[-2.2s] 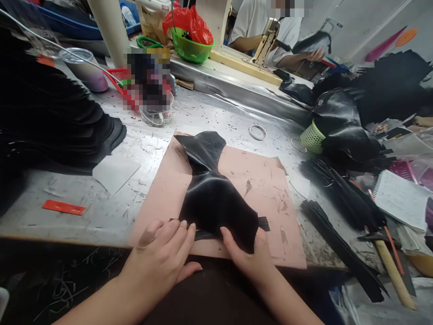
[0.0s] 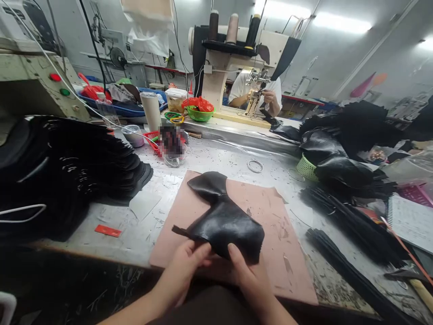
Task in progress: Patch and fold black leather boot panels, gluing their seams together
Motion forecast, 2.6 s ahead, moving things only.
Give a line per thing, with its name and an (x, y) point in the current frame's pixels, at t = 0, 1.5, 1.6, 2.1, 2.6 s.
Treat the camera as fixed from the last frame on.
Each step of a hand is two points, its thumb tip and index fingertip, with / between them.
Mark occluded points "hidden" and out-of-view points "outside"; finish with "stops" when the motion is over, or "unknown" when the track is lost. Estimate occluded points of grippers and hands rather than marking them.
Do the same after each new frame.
black zipper strip: (196, 238) (210, 248) (210, 248) (208, 245) (200, 239)
left hand: (213, 248)/(216, 247) (208, 229)/(206, 221) (207, 227)/(206, 220) (221, 240)/(222, 242) (219, 238)/(217, 253)
right hand: (232, 245)/(228, 229) (227, 238)/(222, 225) (227, 237)/(222, 225) (227, 239)/(225, 238) (226, 245)/(224, 228)

